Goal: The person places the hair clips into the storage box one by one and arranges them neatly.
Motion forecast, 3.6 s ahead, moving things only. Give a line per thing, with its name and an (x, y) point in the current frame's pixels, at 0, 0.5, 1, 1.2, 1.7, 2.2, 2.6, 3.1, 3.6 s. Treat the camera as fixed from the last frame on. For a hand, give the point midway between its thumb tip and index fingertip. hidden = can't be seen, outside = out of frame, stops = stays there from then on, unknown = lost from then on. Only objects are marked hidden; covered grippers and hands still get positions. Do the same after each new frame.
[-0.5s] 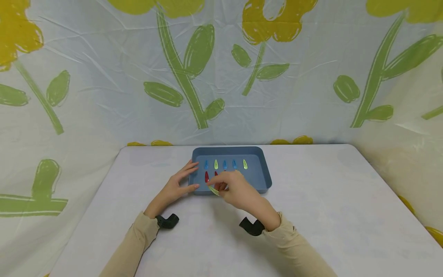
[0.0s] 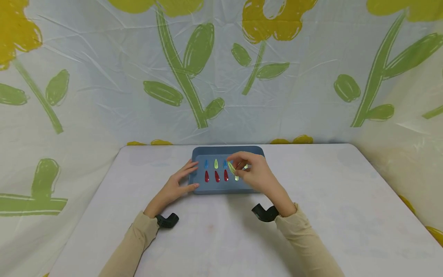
light green hair clip: (232, 168) (245, 158) (248, 161) (248, 164) (247, 172) stops
right hand: (232, 168) (246, 157) (249, 161) (250, 164) (250, 170) (249, 172) (249, 174) stops

